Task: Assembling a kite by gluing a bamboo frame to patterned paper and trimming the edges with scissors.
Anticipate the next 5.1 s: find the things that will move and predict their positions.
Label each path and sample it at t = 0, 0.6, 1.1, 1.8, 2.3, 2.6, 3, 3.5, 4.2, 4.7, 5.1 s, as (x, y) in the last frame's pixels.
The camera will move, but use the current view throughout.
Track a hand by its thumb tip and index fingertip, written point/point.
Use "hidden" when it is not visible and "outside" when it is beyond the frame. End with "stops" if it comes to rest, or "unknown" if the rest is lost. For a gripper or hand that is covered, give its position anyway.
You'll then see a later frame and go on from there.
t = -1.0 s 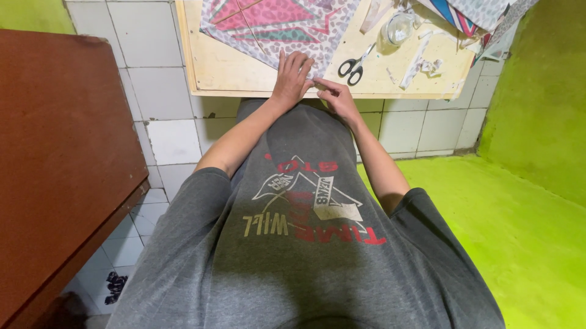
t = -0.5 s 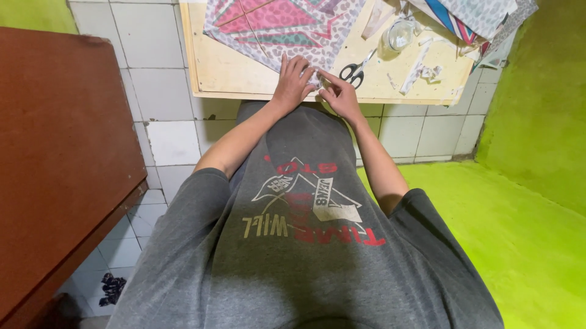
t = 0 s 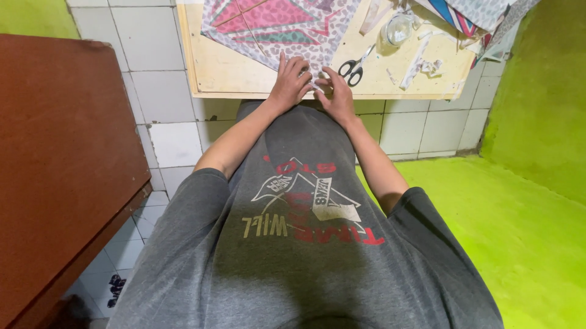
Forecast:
left hand: (311, 83)/(307, 78) (312, 84)/(307, 80) (317, 85)/(315, 82) (317, 82)/(311, 82) (317, 82)/(311, 82) (318, 81)/(310, 81) (317, 80)/(309, 81) (314, 83)/(313, 74) (305, 75)/(306, 72) (298, 79)/(301, 72) (299, 71)/(300, 69)
right hand: (314, 91)/(320, 68) (316, 90)/(322, 64) (318, 91)/(327, 59) (323, 98)/(315, 77) (323, 99)/(314, 80) (323, 100)/(314, 83) (323, 98)/(315, 85) (316, 89)/(321, 71) (316, 87)/(317, 70) (318, 84)/(318, 64) (316, 84)/(318, 64)

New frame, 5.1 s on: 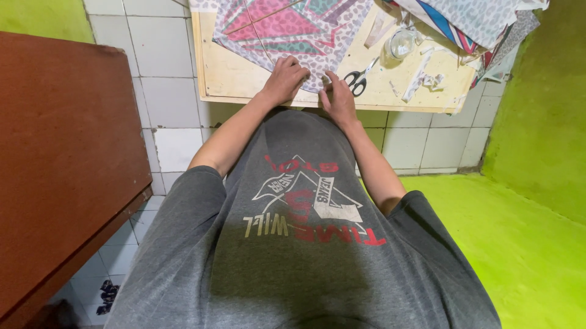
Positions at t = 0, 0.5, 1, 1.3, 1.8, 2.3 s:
left hand: (305, 78)/(306, 76) (301, 79)/(303, 76) (310, 88)/(308, 56) (309, 84)/(293, 37) (303, 79)/(273, 35) (287, 68)/(271, 35)
right hand: (320, 91)/(323, 72) (321, 89)/(324, 71) (320, 88)/(335, 69) (323, 89)/(342, 68) (312, 85)/(341, 61) (313, 85)/(332, 63)

